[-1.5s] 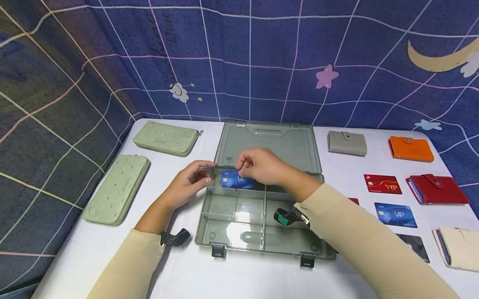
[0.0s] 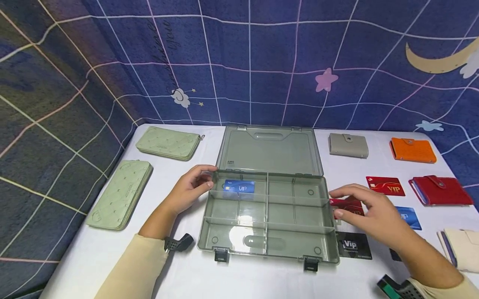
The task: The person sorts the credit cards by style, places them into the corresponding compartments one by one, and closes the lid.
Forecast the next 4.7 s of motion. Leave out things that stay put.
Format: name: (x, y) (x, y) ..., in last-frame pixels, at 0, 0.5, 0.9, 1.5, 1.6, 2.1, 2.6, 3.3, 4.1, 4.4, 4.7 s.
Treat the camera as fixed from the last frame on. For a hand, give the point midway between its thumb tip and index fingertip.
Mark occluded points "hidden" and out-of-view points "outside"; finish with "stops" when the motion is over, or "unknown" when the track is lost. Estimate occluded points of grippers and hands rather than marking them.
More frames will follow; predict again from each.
blue VIP card: (409, 218) (409, 218) (399, 218) (401, 221) (401, 220) (366, 193) (309, 182) (295, 190) stops
right hand: (325, 202) (389, 213) (390, 219) (395, 211) (396, 208) (361, 181) (305, 172) (290, 187) (333, 193) (336, 207) (336, 211)

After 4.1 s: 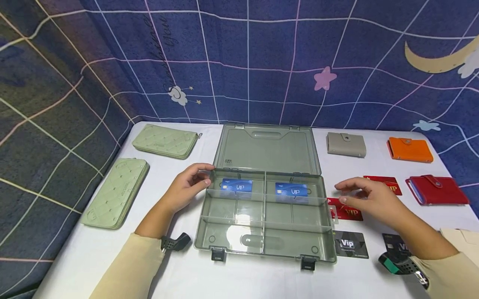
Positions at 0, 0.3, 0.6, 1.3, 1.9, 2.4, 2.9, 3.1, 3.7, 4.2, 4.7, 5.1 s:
red VIP card: (345, 209) (344, 208) (344, 208) (344, 207) (348, 192) (306, 185) (256, 192) (243, 197) (234, 212) stops
right hand: (331, 192) (334, 206) (334, 210) (334, 207) (341, 182) (300, 175) (251, 182) (239, 187) (229, 206) (237, 202) (294, 183) (351, 180)

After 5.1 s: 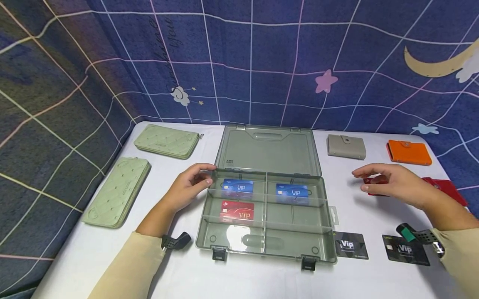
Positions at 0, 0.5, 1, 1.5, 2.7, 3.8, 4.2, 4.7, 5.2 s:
red VIP card: (378, 180) (381, 187) (379, 186) (383, 190) (331, 198) (293, 218) stops
right hand: (351, 181) (363, 183) (363, 186) (365, 182) (316, 185) (282, 212) (287, 212) (327, 222) (341, 242)

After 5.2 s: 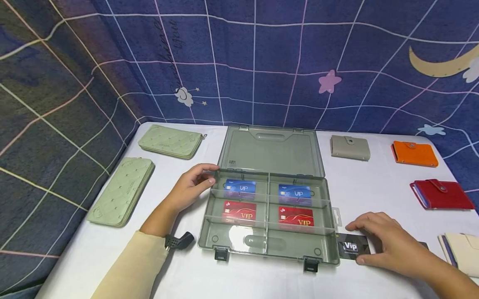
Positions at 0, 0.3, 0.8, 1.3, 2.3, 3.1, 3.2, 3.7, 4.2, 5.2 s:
black VIP card: (353, 247) (354, 245) (363, 242) (353, 233) (243, 227) (234, 242) stops
black VIP card: (423, 246) (423, 246) (423, 246) (423, 246) (423, 246) (423, 246) (423, 246) (423, 246) (423, 246) (411, 252)
right hand: (344, 243) (345, 246) (363, 234) (353, 222) (244, 218) (236, 237) (238, 234) (289, 225) (363, 233) (394, 246)

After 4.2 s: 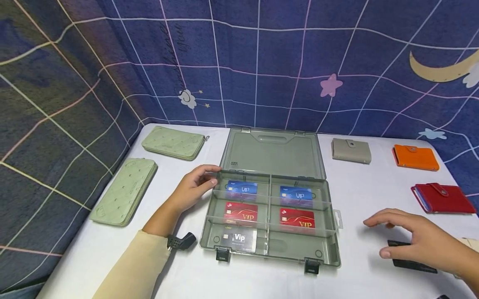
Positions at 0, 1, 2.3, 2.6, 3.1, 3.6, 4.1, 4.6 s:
black VIP card: (410, 259) (411, 252) (317, 240) (304, 246) (301, 249) (304, 212) stops
translucent gray organizer box lid: (272, 153) (272, 153) (272, 153) (272, 153) (272, 153) (272, 153) (272, 152) (274, 129)
left hand: (214, 175) (214, 175) (214, 175) (215, 175) (214, 175) (215, 169) (219, 152) (219, 134)
right hand: (364, 236) (395, 249) (309, 228) (297, 238) (296, 245) (320, 184) (317, 162) (320, 142)

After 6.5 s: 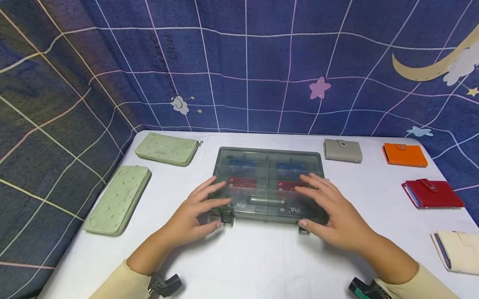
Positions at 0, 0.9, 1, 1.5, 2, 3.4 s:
left hand: (222, 211) (223, 210) (223, 209) (225, 208) (270, 221) (299, 220)
right hand: (291, 204) (227, 201) (226, 200) (227, 204) (277, 220) (302, 219)

